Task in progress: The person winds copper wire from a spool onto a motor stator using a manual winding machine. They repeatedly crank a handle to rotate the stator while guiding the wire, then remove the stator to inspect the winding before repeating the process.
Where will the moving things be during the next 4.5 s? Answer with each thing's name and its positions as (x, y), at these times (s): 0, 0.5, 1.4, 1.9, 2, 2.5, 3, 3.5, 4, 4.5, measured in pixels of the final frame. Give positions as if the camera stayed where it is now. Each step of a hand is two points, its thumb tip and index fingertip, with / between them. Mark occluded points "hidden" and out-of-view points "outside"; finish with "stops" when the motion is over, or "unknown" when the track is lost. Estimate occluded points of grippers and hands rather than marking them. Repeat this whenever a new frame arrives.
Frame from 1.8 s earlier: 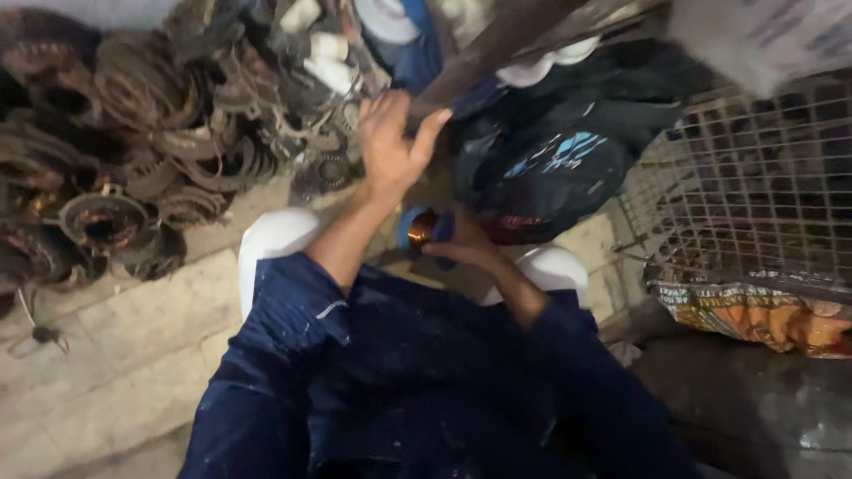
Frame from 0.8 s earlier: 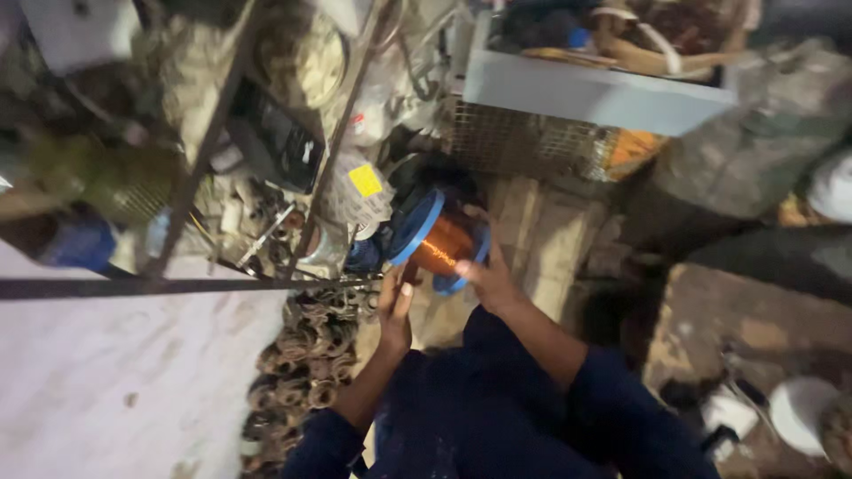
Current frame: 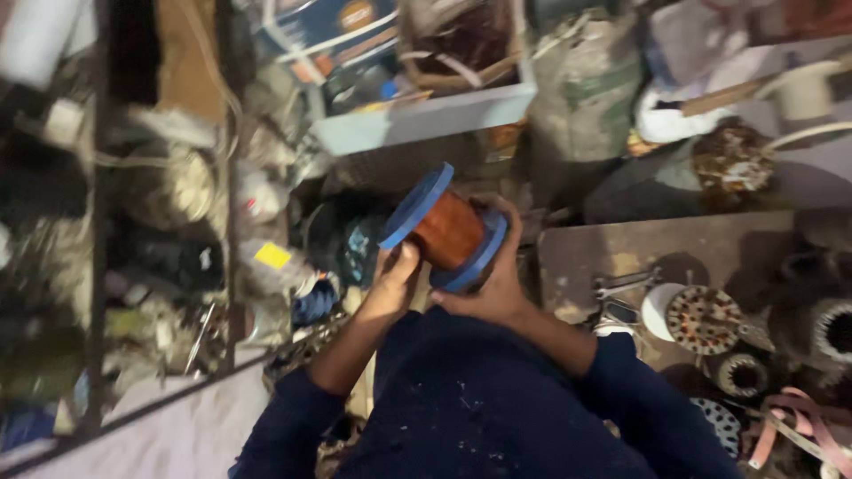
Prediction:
blue spool of copper wire: (445, 230) (619, 134) (680, 109) (677, 110) (678, 110) (686, 113) (680, 109) (670, 135) (666, 163) (670, 191)
left hand: (408, 250)/(423, 218) (590, 155)/(596, 128) (647, 47)/(652, 43) (617, 103)/(647, 80) (612, 107)/(643, 86) (622, 112)/(651, 83) (616, 116)/(631, 108) (609, 112)/(609, 112) (599, 135)/(601, 141) (599, 150)/(600, 157)
right hand: (436, 295)/(499, 199) (548, 192)/(669, 158) (664, 125)/(681, 133) (650, 124)/(702, 148) (654, 122)/(700, 145) (689, 133)/(681, 129) (690, 123)/(677, 124) (648, 141)/(682, 168) (630, 166)/(681, 206) (615, 180)/(696, 241)

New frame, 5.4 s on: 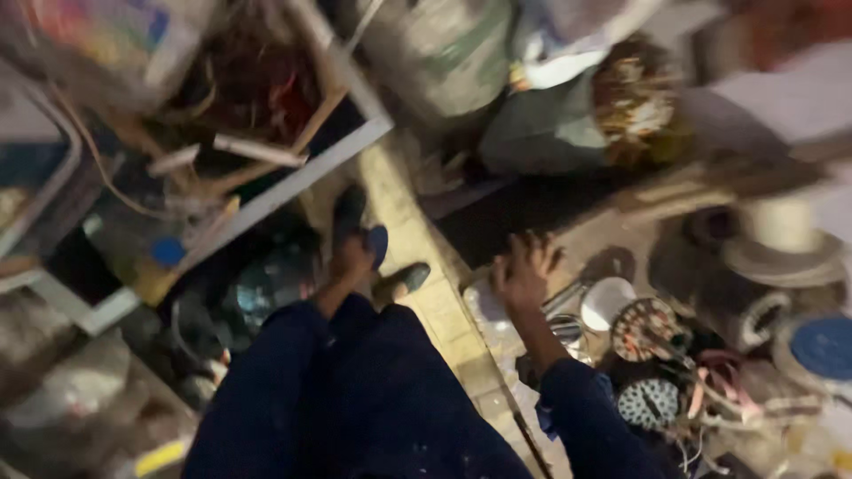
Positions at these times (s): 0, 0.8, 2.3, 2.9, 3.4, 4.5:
left hand: (377, 242)/(371, 237) (376, 214)/(374, 215) (387, 202)/(378, 210) (371, 193)/(360, 196) (394, 207)/(394, 203) (456, 284)/(453, 276)
right hand: (495, 256)/(516, 230) (498, 260)/(510, 246) (493, 263)/(507, 247) (493, 263)/(507, 247) (494, 261)/(507, 245) (477, 285)/(466, 263)

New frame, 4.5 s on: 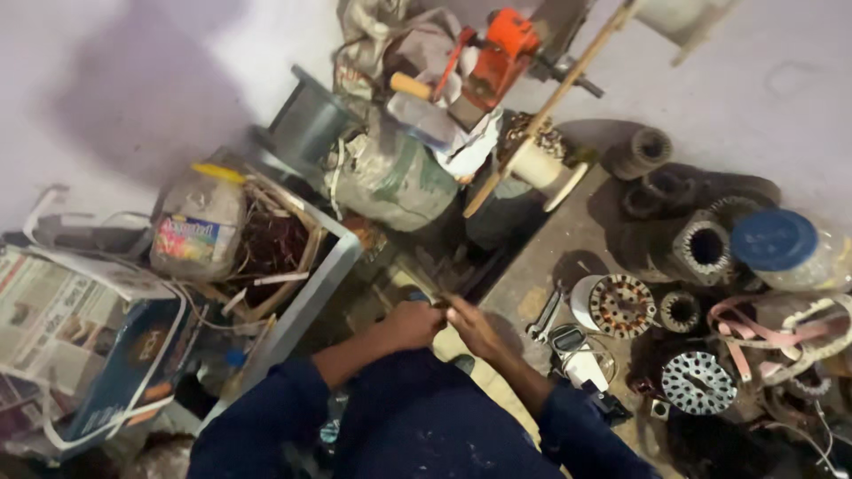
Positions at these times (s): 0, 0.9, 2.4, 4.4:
wooden winding arm with two white bobbins: (586, 77) (586, 77) (556, 87) hidden
left hand: (442, 325)/(441, 321) (469, 230)/(480, 210) (474, 202)/(475, 204) unknown
right hand: (449, 314)/(440, 305) (537, 281)/(541, 266) (474, 200)/(486, 200) (430, 295)/(437, 276)

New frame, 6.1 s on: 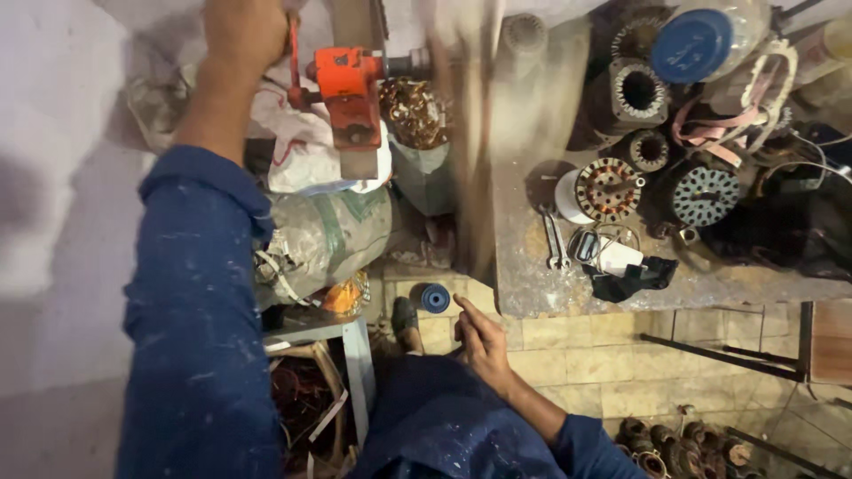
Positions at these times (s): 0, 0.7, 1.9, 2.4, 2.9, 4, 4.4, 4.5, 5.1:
red winder crank with wooden handle: (273, 27) (278, 169) (301, 151) (238, 103) (269, 23) (236, 52) (265, 9) (283, 43) (282, 174)
wooden winding arm with two white bobbins: (486, 73) (457, 56) (453, 47) (462, 61) (455, 70) (448, 62) (446, 65) (468, 60) (453, 60)
left hand: (280, 14)/(277, 5) (292, 174)/(283, 109) (320, 145)/(308, 141) (268, 93)/(253, 14) (281, 11)/(274, 2) (250, 84)/(270, 54) (280, 26)/(284, 16) (294, 49)/(295, 56) (302, 170)/(286, 118)

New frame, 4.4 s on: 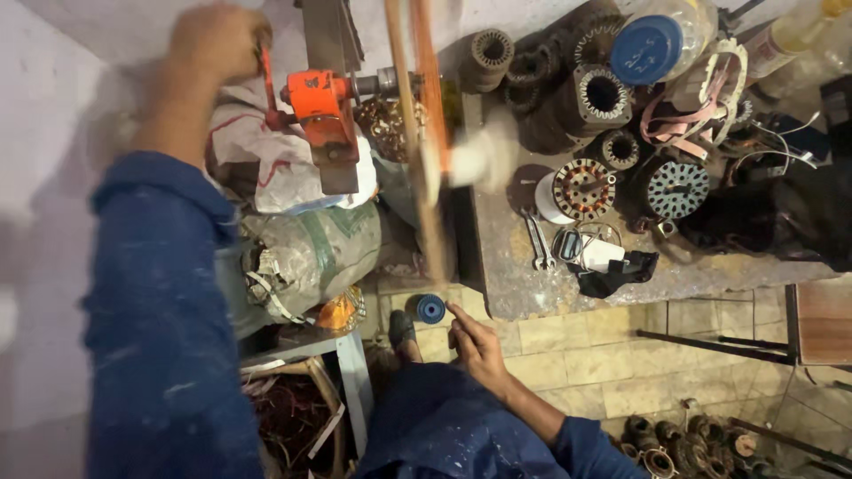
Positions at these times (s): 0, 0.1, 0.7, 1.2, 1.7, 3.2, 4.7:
red winder crank with wooden handle: (242, 40) (261, 71) (265, 191) (213, 66) (274, 193) stops
wooden winding arm with two white bobbins: (419, 82) (442, 77) (429, 91) (429, 88) (442, 99) (421, 90) (421, 90)
left hand: (258, 55)/(261, 45) (273, 76)/(274, 82) (284, 189)/(266, 141) (233, 94)/(241, 54) (345, 109)/(352, 64) (347, 82)/(356, 63) (419, 209)/(383, 182)
right hand: (456, 328)/(449, 304) (457, 330)/(451, 305) (459, 325)/(453, 299) (455, 318)/(448, 294) (491, 329)/(498, 305) (449, 302)/(442, 308) (458, 253)/(440, 255)

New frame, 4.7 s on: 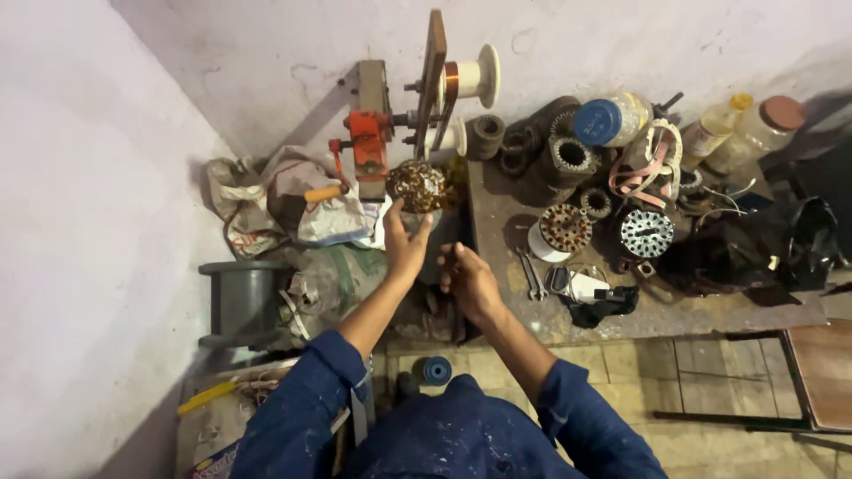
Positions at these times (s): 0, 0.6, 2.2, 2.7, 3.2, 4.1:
wooden winding arm with two white bobbins: (439, 106) (436, 114) (432, 121) (444, 164) hidden hidden
left hand: (431, 216)/(406, 199) (445, 152)/(422, 119) (411, 182)/(409, 179) (413, 163)/(402, 148) unknown
right hand: (460, 251)/(445, 254) (459, 257)/(453, 262) (436, 248)/(435, 230) (465, 278)/(468, 264) (520, 307)/(519, 300) (523, 315)/(511, 296)

